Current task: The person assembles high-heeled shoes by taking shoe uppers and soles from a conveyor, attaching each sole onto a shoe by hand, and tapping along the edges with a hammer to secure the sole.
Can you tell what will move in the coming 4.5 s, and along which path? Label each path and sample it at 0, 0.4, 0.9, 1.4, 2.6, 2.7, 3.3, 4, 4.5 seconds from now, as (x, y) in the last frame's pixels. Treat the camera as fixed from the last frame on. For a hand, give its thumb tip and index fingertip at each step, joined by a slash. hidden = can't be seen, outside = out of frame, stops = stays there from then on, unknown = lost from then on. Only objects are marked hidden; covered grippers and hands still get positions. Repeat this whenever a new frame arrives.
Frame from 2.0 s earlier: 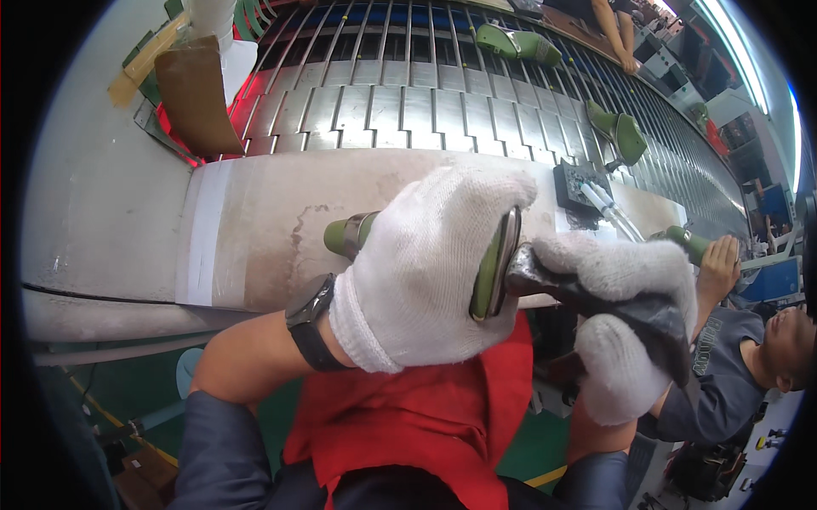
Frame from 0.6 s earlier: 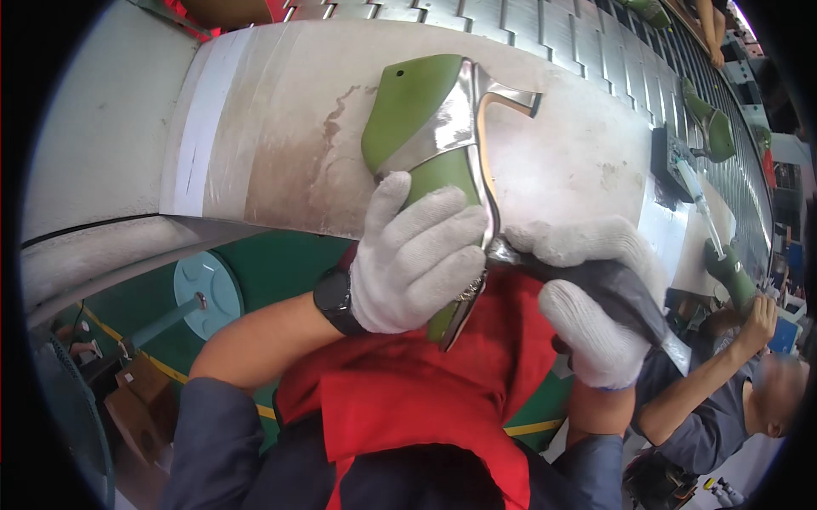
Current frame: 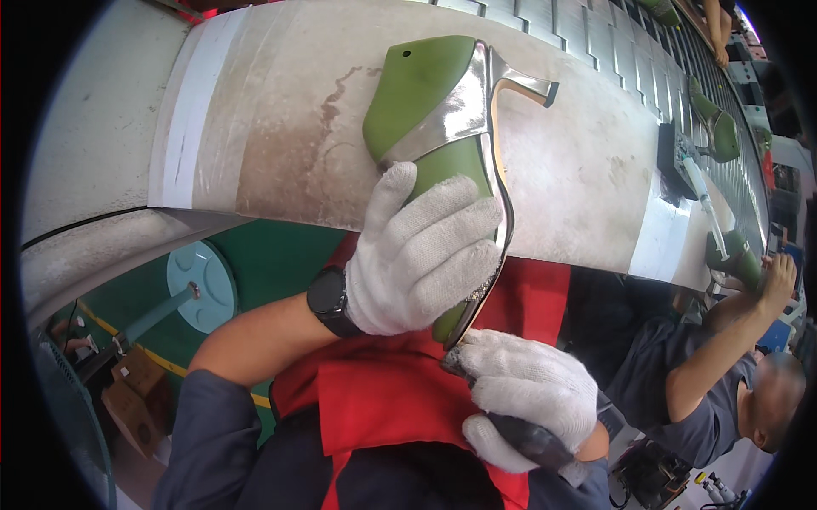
silver high-heeled shoe on green last: (447, 153) (450, 157) (442, 159) (442, 165) (432, 140) (432, 142) (427, 143) (438, 139) (340, 89)
cobbler's hammer: (523, 431) (602, 295) (596, 221) (600, 153) (581, 297) (583, 291) (602, 309) (573, 365) (573, 160)
left hand: (481, 271)/(483, 245) (468, 262)/(476, 262) (480, 268)/(487, 274) (488, 280)/(497, 281) (476, 258)/(470, 238) (473, 259)/(467, 238) (463, 233)/(474, 224) (476, 233)/(492, 226) (194, 143)/(280, 79)
right hand: (471, 408)/(477, 384) (566, 290)/(567, 240) (553, 178)/(540, 156) (556, 115)/(535, 99) (608, 296)/(598, 260) (556, 286)/(550, 253) (599, 307)/(611, 280) (516, 358)/(523, 336) (576, 231)/(587, 185)

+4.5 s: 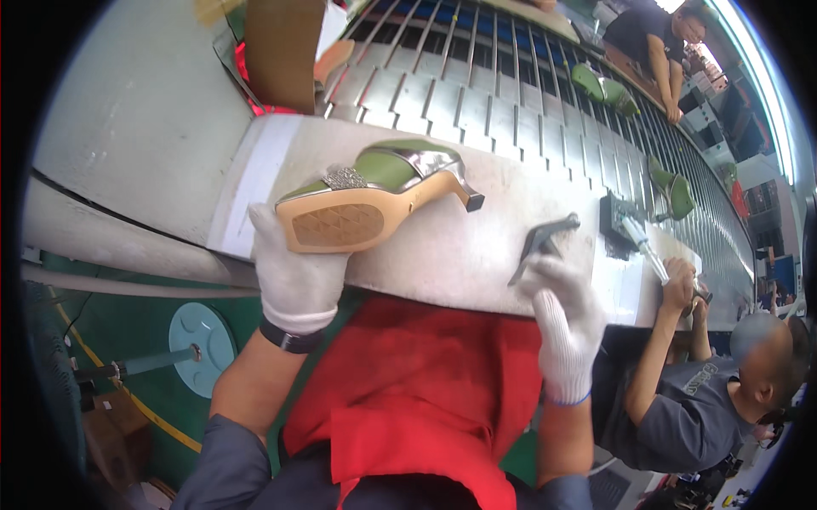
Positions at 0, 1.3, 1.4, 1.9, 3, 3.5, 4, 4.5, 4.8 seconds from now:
silver high-heeled shoe on green last: (380, 191) (533, 166) (567, 116) (573, 123) stops
cobbler's hammer: (543, 242) (557, 211) stops
tan sole with silver heel: (332, 60) (332, 60) (332, 60) (332, 60) (457, 148) (458, 164) (444, 160) (457, 264) (459, 282)
left hand: (280, 207)/(334, 176) (413, 248)/(412, 187) (417, 261)/(421, 205) (407, 255)/(411, 197) (432, 197)/(469, 197) (370, 224)/(379, 195) (387, 238)/(399, 208) (459, 364)/(460, 335) (448, 383)/(447, 354)
right hand: (541, 289)/(547, 256) (577, 210)/(554, 183) (582, 131)/(584, 119) (530, 191)/(555, 161) (521, 220)/(529, 204) (451, 180)/(423, 212) (435, 193)/(433, 211) (481, 335)/(464, 327) (469, 345)/(455, 350)

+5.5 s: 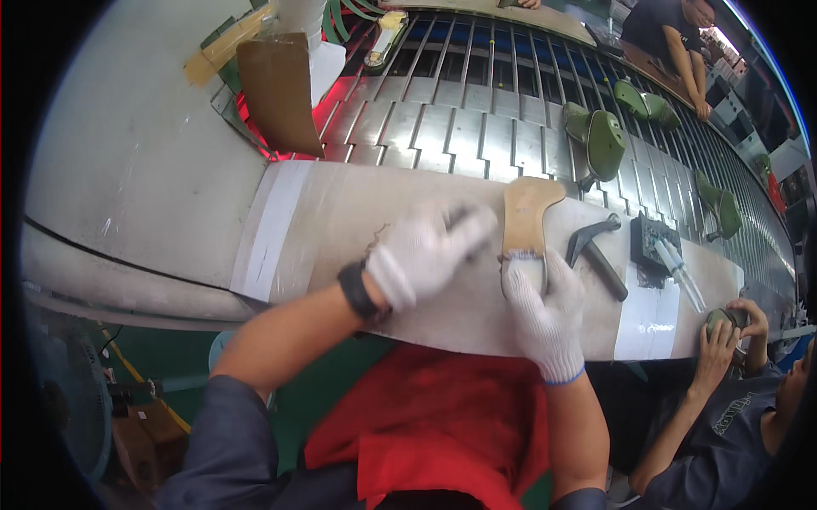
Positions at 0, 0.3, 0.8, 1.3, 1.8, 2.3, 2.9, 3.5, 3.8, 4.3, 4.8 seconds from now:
tan sole with silver heel: (526, 229) (519, 207) (514, 217) (518, 211) (520, 194) (492, 229) (507, 369) (451, 370) (452, 359) (444, 394) (454, 416)
silver shoe upper on green last: (386, 40) (386, 40) (408, 24) (538, 71) (476, 314) (168, 364) (267, 316) (412, 234) (443, 274) (468, 313) (445, 330)
left hand: (484, 220)/(481, 230) (405, 83)/(377, 66) (379, 57)/(361, 44) (395, 148)/(393, 89) (379, 292)/(376, 204) (397, 252)/(378, 159) (408, 228)/(403, 121) (405, 204)/(472, 172) (400, 388)/(476, 223) (445, 475)/(481, 291) (399, 440)/(454, 325)
right hand: (508, 268)/(516, 261) (485, 270)/(504, 249) (473, 302)/(493, 250) (484, 258)/(505, 236) (501, 273)/(519, 243) (498, 291)/(518, 270) (503, 392)/(499, 360) (457, 395)/(436, 350) (467, 395)/(433, 378) (461, 415)/(430, 397) (443, 422)/(423, 421)

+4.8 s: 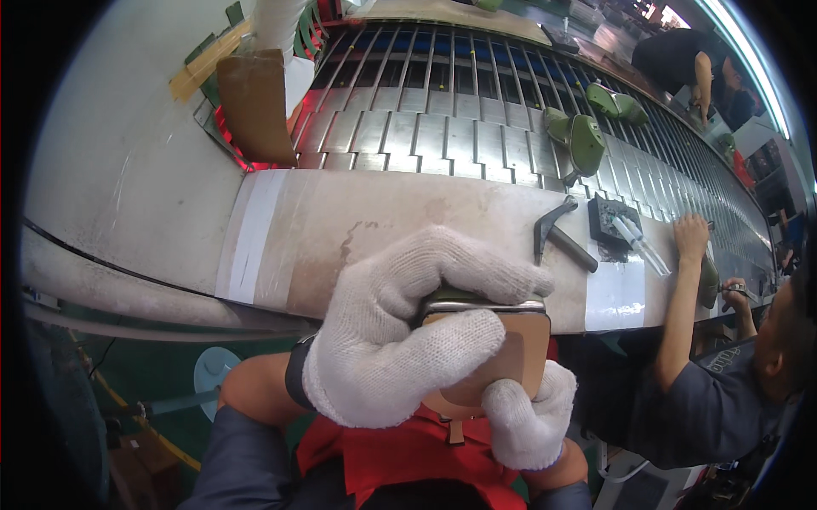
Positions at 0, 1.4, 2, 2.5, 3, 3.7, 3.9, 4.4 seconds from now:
tan sole with silver heel: (500, 363) (546, 276) (507, 299) (422, 356) (366, 372) (314, 310) (368, 314) (389, 306)
silver shoe upper on green last: (479, 303) (470, 283) (423, 304) (352, 293) (362, 293) (366, 261) (407, 251) (414, 248)
left hand: (487, 369)/(508, 287) (525, 175)/(551, 158) (457, 228)/(497, 192) (315, 322)/(385, 261) (333, 290)/(323, 268) (289, 269)/(279, 248) (354, 308)/(344, 264) (367, 305)/(373, 272)
right hand: (484, 378)/(463, 384) (569, 258)/(543, 233) (526, 300)/(482, 302) (433, 373)/(435, 362) (358, 387)/(371, 366) (339, 321)/(370, 326) (403, 317)/(414, 305) (419, 306)/(431, 296)

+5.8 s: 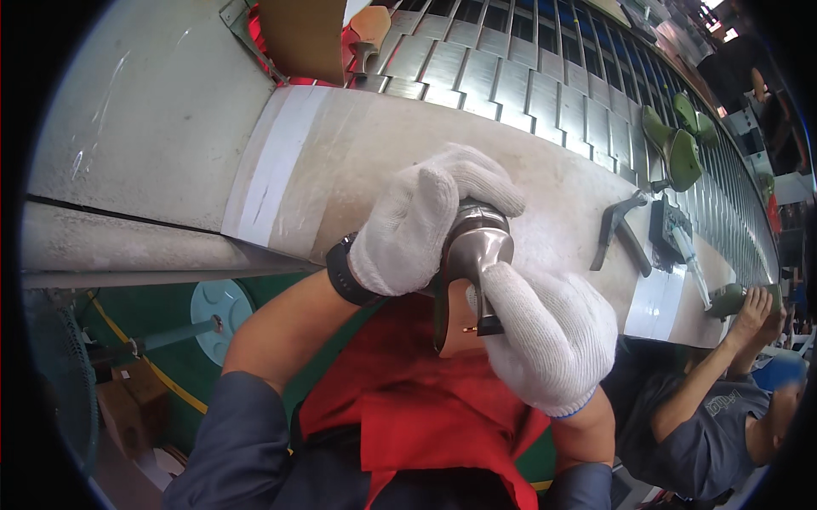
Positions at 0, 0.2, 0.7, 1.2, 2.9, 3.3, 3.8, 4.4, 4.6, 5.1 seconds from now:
tan sole with silver heel: (463, 312) (462, 308) (452, 307) (491, 288) (519, 283) (518, 282) (520, 289) (529, 267) (524, 291) (505, 285)
silver shoe upper on green last: (475, 227) (472, 225) (447, 257) (460, 279) (486, 267) (486, 267) (490, 267) (493, 267) (496, 264) (508, 238)
left hand: (428, 173)/(507, 204) (427, 177)/(509, 204) (477, 195)/(504, 207) (522, 139)/(534, 157) (545, 140)/(546, 160) (544, 140)/(546, 157) (546, 140)/(545, 153) (558, 155)/(556, 157) (559, 190)/(550, 153) (475, 320)/(465, 246)
right hand: (478, 322)/(480, 265) (496, 307)/(491, 255) (485, 288)/(475, 231) (517, 193)/(533, 190) (519, 227)/(531, 190) (505, 227)/(514, 197) (507, 235)/(514, 199) (504, 273)/(517, 227) (510, 236)/(513, 201) (530, 277)/(562, 199)

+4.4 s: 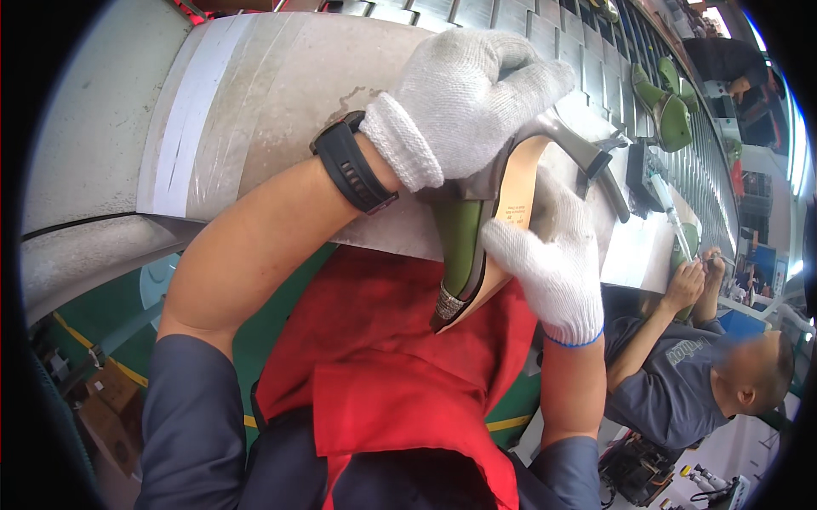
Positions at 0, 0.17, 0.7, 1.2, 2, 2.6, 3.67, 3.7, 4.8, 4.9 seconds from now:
cobbler's hammer: (611, 186) (611, 186) (611, 186) (611, 186) (611, 186) (611, 186) (592, 239) (589, 242) (645, 199) (629, 232)
tan sole with silver heel: (511, 217) (506, 246) (482, 239) (459, 242) (486, 238) (495, 230) (542, 201) (541, 204) (551, 201) (562, 185)
silver shoe upper on green last: (465, 217) (469, 213) (485, 181) (473, 187) (488, 186) (500, 186) (528, 189) (527, 192) (542, 197) (543, 199)
left hand: (552, 83)/(542, 86) (552, 124)/(536, 82) (444, 281)/(434, 193) (435, 260)/(440, 146) (443, 234)/(448, 129) (458, 225)/(480, 134) (499, 223)/(564, 137) (500, 225)/(566, 139) (501, 228)/(575, 144) (503, 225)/(580, 141)
right hand: (481, 225)/(491, 166) (491, 179)/(490, 135) (508, 226)/(551, 136) (488, 223)/(530, 139) (506, 227)/(551, 141) (510, 223)/(551, 145) (612, 240)/(584, 209) (612, 241)/(578, 209) (625, 178)/(614, 155) (607, 230)/(611, 193)

